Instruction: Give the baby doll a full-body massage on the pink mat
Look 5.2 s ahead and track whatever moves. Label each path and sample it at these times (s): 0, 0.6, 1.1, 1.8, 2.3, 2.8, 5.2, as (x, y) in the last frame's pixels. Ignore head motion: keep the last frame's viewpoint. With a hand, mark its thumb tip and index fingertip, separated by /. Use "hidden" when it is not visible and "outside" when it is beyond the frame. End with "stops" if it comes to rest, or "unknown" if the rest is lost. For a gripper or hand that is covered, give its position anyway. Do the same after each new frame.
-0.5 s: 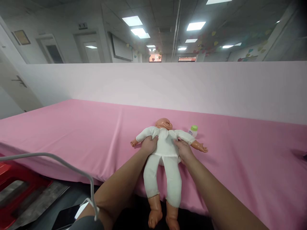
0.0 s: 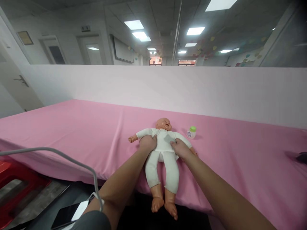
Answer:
left hand: (156, 136)/(152, 141) (156, 122)/(154, 121) (160, 120)/(160, 121) (164, 122)/(160, 120) (164, 122)/(160, 121) (160, 123)/(158, 122) (160, 123)/(160, 121)
right hand: (170, 142)/(171, 142) (172, 134)/(175, 139) (167, 121)/(166, 120) (165, 122)/(165, 119) (164, 122)/(165, 119) (167, 124)/(167, 119) (168, 124)/(166, 120)

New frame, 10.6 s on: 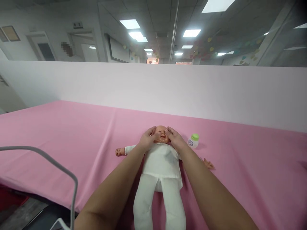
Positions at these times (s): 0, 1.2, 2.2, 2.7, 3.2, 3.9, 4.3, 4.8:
left hand: (158, 133)/(155, 127) (159, 138)/(155, 128) (159, 137)/(153, 129) (161, 138)/(153, 128) (161, 141)/(154, 129) (160, 139)/(154, 129) (161, 141)/(154, 129) (158, 136)/(153, 129)
right hand: (165, 132)/(167, 126) (169, 137)/(168, 129) (165, 139)/(168, 128) (164, 140)/(167, 128) (163, 141)/(167, 128) (164, 138)/(167, 128) (161, 141)/(167, 128) (166, 137)/(166, 129)

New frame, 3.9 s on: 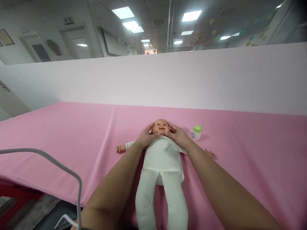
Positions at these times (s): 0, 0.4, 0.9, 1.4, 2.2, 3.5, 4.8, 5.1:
left hand: (160, 134)/(154, 124) (162, 135)/(154, 124) (158, 131)/(153, 124) (161, 134)/(154, 124) (157, 131)/(153, 124) (158, 130)/(154, 124) (155, 128)/(155, 124) (154, 128)/(154, 125)

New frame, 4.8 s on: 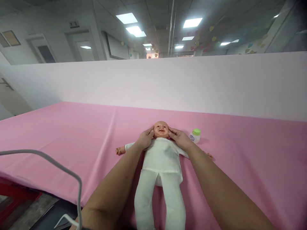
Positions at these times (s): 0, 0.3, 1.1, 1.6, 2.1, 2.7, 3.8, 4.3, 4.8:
left hand: (155, 130)/(155, 126) (154, 130)/(154, 127) (198, 128)/(195, 134) (188, 125)/(194, 131) (176, 126)/(184, 132) (141, 139)/(156, 141) (151, 142)/(165, 146) (145, 136)/(157, 139) (152, 152)/(160, 151)
right hand: (167, 132)/(166, 127) (167, 132)/(166, 127) (200, 134)/(197, 125) (198, 140)/(194, 127) (196, 134)/(194, 126) (152, 172)/(153, 149) (145, 193)/(148, 153) (141, 221)/(141, 157) (151, 179)/(154, 155)

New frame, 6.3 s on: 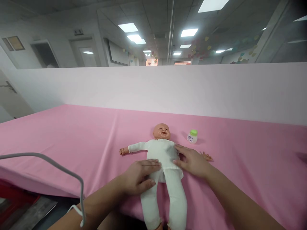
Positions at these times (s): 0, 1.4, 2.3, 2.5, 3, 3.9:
left hand: (156, 187)/(165, 170) (157, 147)/(158, 141) (165, 190)/(175, 172) (167, 166)/(171, 154) (160, 149)/(160, 141) (159, 150)/(160, 141)
right hand: (173, 160)/(172, 146) (163, 167)/(159, 149) (171, 154)/(171, 146) (171, 154)/(171, 145) (172, 153)/(171, 145) (164, 164)/(162, 147)

